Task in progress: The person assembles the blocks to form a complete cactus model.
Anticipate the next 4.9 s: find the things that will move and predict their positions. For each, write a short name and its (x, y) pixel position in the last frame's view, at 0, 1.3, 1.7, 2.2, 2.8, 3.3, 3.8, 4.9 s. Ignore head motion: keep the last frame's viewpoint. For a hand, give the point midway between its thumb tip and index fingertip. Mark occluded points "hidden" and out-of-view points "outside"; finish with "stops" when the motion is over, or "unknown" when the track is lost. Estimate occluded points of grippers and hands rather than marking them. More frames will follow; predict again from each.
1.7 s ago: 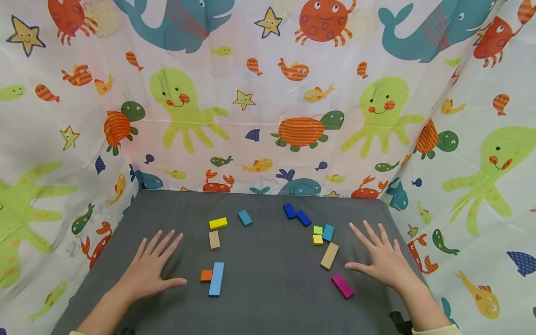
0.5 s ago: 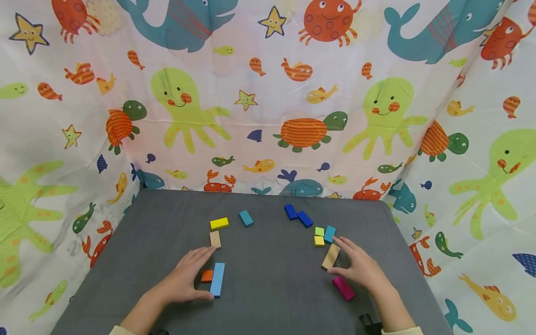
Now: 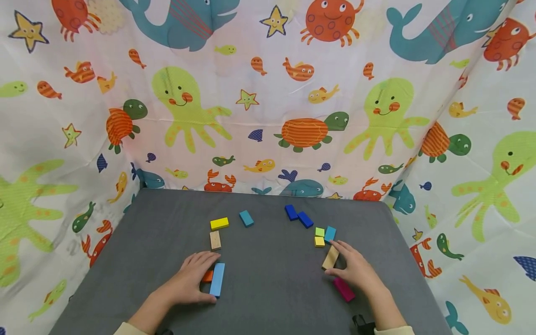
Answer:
long light blue block: (217, 279) (236, 276) (250, 280) (266, 290) (271, 297) stops
long natural wood block: (331, 258) (330, 258) (330, 258) (330, 259) (330, 259) (332, 254) (308, 249) (278, 258)
left hand: (223, 275) (242, 273) (257, 278) (273, 287) (278, 295) (272, 296) stops
right hand: (329, 255) (330, 257) (328, 257) (328, 258) (329, 257) (331, 253) (309, 250) (278, 255)

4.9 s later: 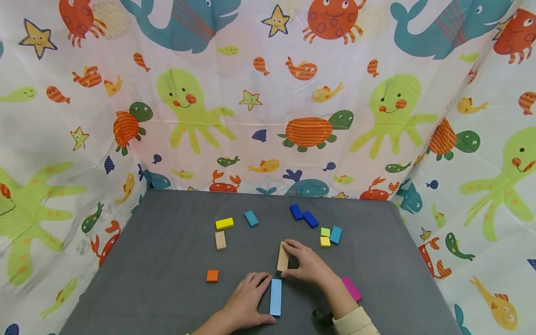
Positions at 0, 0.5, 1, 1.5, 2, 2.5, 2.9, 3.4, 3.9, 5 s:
small yellow square block: (325, 242) (325, 242) (325, 242) (325, 242) (325, 242) (325, 242) (325, 242) (325, 242) (324, 241) (308, 237)
left hand: (278, 296) (278, 296) (279, 296) (279, 296) (281, 288) (287, 284) stops
right hand: (283, 255) (278, 261) (277, 262) (276, 262) (279, 256) (298, 245) (314, 238) (324, 238) (326, 239) (309, 237)

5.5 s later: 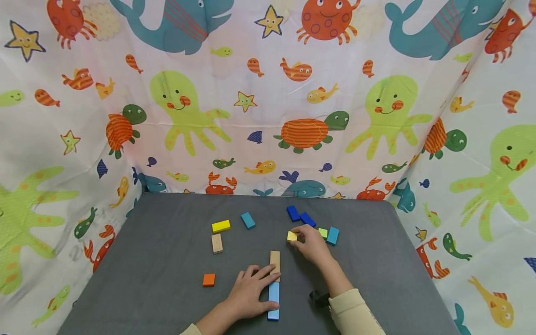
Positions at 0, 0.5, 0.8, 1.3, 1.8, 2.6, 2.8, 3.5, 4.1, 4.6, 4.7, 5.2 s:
small yellow square block: (292, 236) (284, 238) (280, 241) (275, 243) stops
right hand: (293, 237) (285, 238) (281, 240) (277, 243) (277, 245) (283, 240) (287, 240) (305, 246) (323, 256) (339, 268) (341, 269) (349, 282)

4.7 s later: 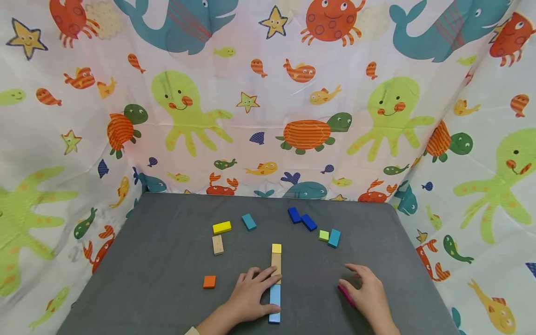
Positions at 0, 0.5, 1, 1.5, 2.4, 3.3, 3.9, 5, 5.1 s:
magenta block: (344, 294) (344, 294) (347, 290) (337, 280) (308, 265) (290, 265) stops
right hand: (343, 271) (351, 285) (345, 288) (336, 278) (305, 263) (288, 263) (286, 263) (318, 239) (320, 238)

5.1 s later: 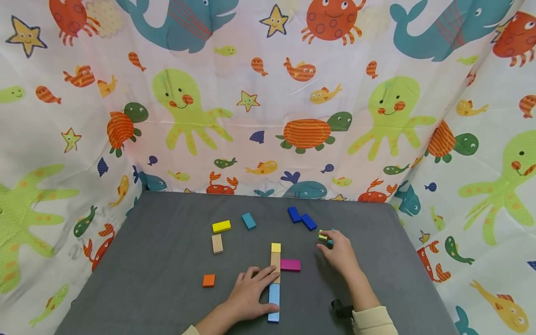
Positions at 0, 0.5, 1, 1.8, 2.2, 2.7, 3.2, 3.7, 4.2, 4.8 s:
teal block: (331, 241) (331, 241) (331, 241) (335, 238) (338, 239) (330, 235) (315, 240) (306, 242) (299, 245) (296, 249)
right hand: (320, 238) (331, 235) (338, 234) (337, 236) (339, 239) (331, 235) (317, 238) (307, 240) (300, 243) (297, 247)

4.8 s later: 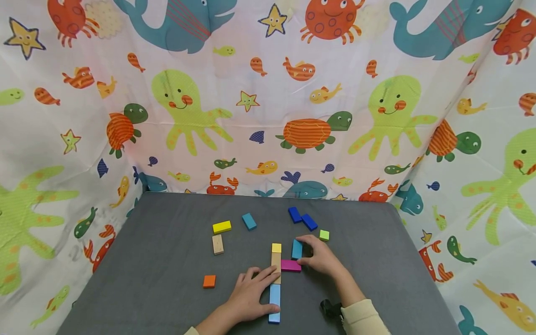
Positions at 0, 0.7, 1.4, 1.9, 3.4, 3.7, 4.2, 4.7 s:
dark blue block: (309, 222) (309, 222) (309, 222) (309, 222) (309, 221) (308, 223) (302, 228) (298, 231)
right hand: (298, 247) (298, 249) (310, 230) (313, 222) (309, 220) (308, 220) (303, 225) (299, 229)

